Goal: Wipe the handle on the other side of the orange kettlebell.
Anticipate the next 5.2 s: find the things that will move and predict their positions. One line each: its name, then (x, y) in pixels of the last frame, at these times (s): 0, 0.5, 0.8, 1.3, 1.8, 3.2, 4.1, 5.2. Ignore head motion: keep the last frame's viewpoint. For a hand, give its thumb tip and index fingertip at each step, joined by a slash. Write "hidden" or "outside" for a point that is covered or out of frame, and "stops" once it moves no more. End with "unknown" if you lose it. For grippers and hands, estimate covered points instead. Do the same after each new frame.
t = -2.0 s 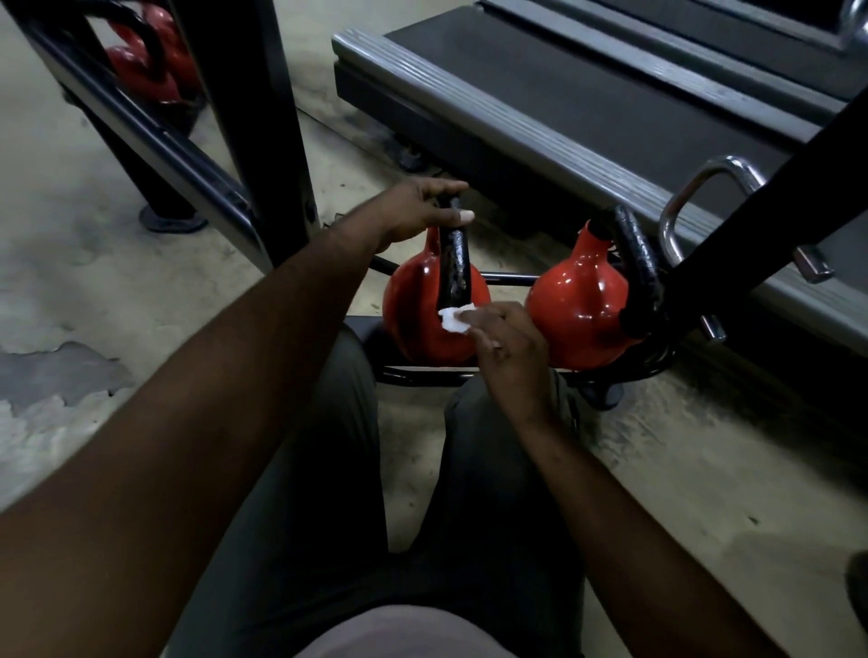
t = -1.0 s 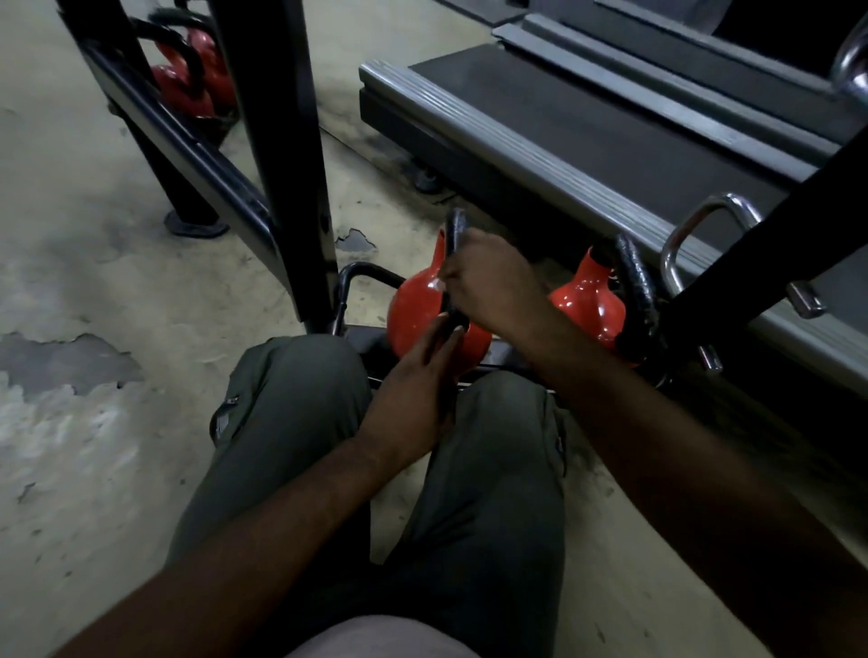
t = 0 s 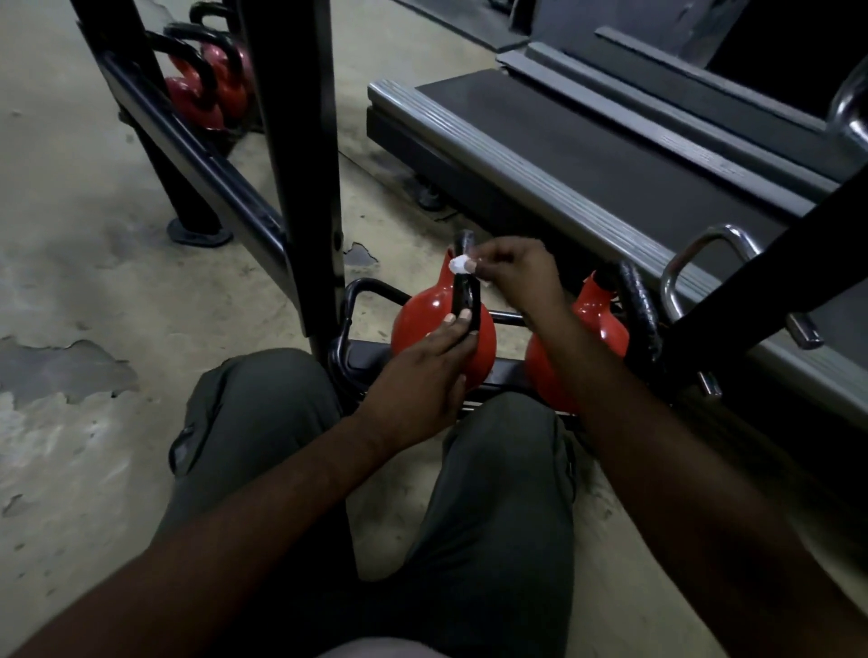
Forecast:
small white wipe: (462, 265) (450, 250) (456, 263) (450, 235) (471, 219) (460, 225) (448, 235) (445, 261)
left hand: (462, 378)/(477, 327) (465, 358)/(477, 317) (462, 347)/(476, 320) (470, 329)/(481, 303) (473, 326)/(481, 301) (469, 346)/(479, 306) (469, 330)/(480, 305) (462, 370)/(482, 347)
right hand: (466, 265)/(470, 260) (447, 250)/(449, 244) (457, 265)/(459, 260) (443, 234)/(451, 230) (480, 218)/(466, 209) (459, 223)/(466, 228) (446, 233)/(457, 229) (454, 255)/(450, 253)

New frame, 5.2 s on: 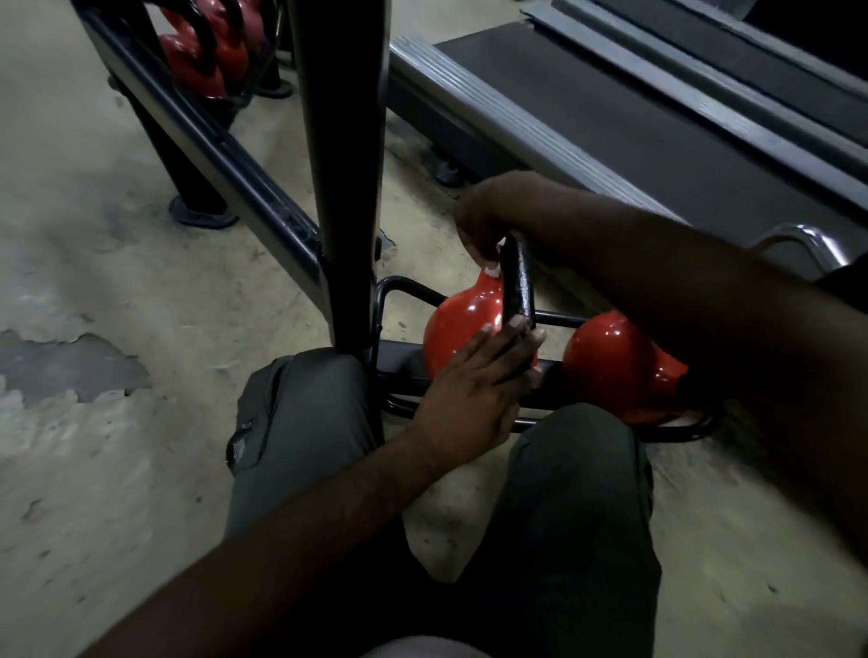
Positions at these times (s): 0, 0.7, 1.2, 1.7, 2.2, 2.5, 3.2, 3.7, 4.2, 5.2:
small white wipe: (492, 269) (498, 285) (535, 266) (537, 268) (539, 271) (540, 291) (538, 288) (536, 286) (540, 290) (507, 307)
left hand: (516, 398)/(537, 372) (517, 397)/(539, 369) (514, 401)/(540, 367) (506, 420)/(533, 383) (507, 421)/(536, 387) (503, 420)/(534, 384) (503, 443)/(527, 385) (490, 271)/(508, 251) (516, 249)/(526, 236) (517, 245)/(527, 234)
right hand: (503, 263)/(497, 259) (516, 292)/(511, 285) (535, 278)/(533, 270) (500, 290)/(497, 281) (535, 282)/(536, 274) (535, 304)/(536, 293) (491, 298)/(495, 285) (537, 292)/(535, 295) (536, 299)/(535, 300) (500, 304)/(506, 290)

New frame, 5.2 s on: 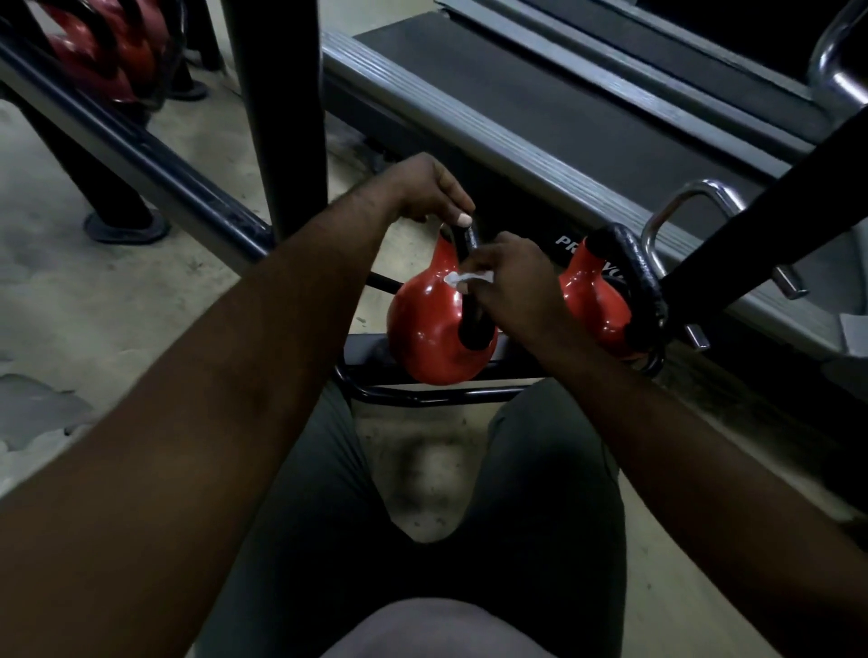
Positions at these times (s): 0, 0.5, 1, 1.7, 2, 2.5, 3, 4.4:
small white wipe: (465, 278) hidden hidden (499, 278) (484, 317) (491, 310) (498, 303) (450, 316)

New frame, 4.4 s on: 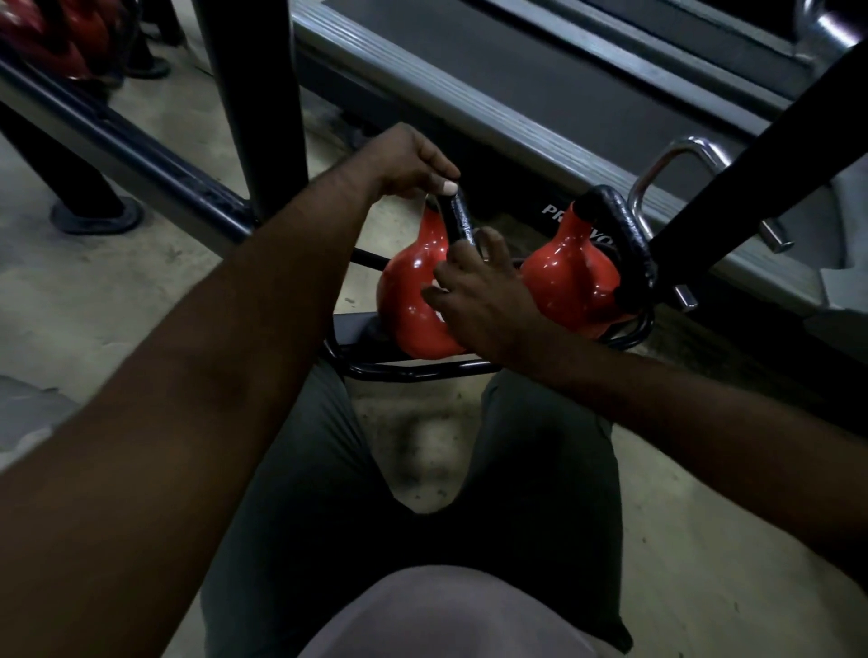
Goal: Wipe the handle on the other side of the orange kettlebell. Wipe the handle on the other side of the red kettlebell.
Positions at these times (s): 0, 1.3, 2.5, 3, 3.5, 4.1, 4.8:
small white wipe: (441, 286) hidden (608, 301) (632, 286) (650, 291) (664, 290) (651, 251)
red kettlebell with black handle: (580, 269) (580, 269) (580, 269) (580, 284) (579, 286) (587, 285) (578, 288)
left hand: (453, 188)/(458, 174) (452, 189)/(461, 175) (565, 207)/(556, 194) (647, 225)/(633, 197) (644, 229)/(633, 200) (660, 229)/(636, 201) (638, 225)/(625, 196)
right hand: (443, 298)/(438, 292) (436, 305)/(443, 284) (600, 310)/(613, 293) (643, 293)/(634, 289) (664, 305)/(656, 288) (658, 302)/(664, 284) (664, 260)/(650, 251)

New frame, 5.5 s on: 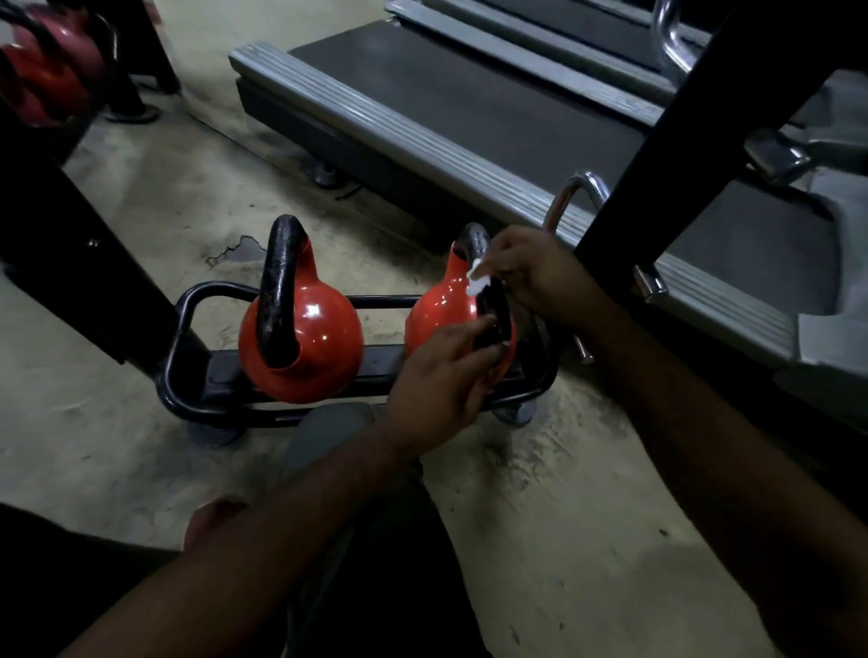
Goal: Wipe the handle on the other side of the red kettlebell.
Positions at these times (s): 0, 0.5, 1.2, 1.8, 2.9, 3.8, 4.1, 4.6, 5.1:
small white wipe: (477, 281) (491, 276) (467, 278) (478, 221) (465, 223) (468, 236) (495, 238) (497, 243) (457, 263)
left hand: (483, 378)/(501, 346) (483, 344)/(490, 299) (496, 338)/(503, 307) (503, 332)/(503, 287) (503, 334)/(501, 287) (503, 334)/(502, 288) (496, 360)/(507, 329) (486, 358)/(501, 334) (489, 363)/(501, 341)
right hand: (492, 272)/(470, 284) (501, 283)/(488, 276) (468, 261)/(467, 262) (477, 227)/(476, 223) (471, 227)/(482, 226) (471, 233)/(484, 222) (488, 248)/(479, 247) (490, 253)/(481, 249) (451, 241)/(450, 236)

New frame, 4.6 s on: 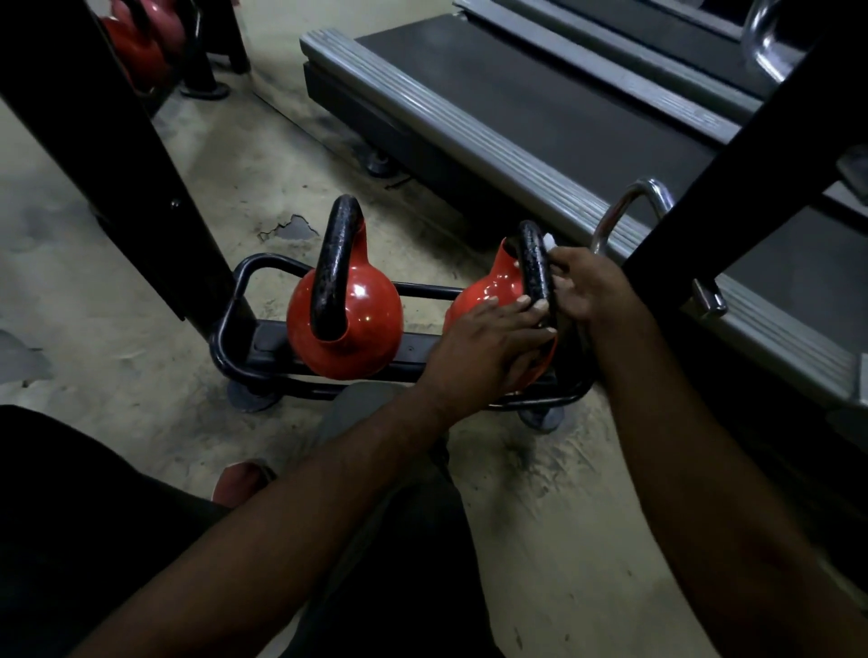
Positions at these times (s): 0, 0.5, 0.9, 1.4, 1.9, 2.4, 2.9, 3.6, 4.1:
small white wipe: (549, 243) (507, 259) (521, 257) (539, 254) (544, 265) (513, 276) (516, 312) (551, 297) (538, 299)
left hand: (528, 355)/(546, 333) (530, 360)/(544, 340) (533, 363)/(542, 340) (526, 371)/(542, 342) (524, 366)/(544, 341) (523, 400)/(543, 365) (525, 406)/(538, 380) (514, 428)/(534, 402) (486, 350)/(498, 325)
right hand: (541, 252)/(533, 248) (504, 236)/(504, 231) (517, 279)/(516, 259) (536, 254)/(539, 256) (549, 274)/(521, 278) (521, 267)/(528, 259) (512, 286)/(521, 277) (550, 299)/(543, 301) (540, 298)/(546, 295)

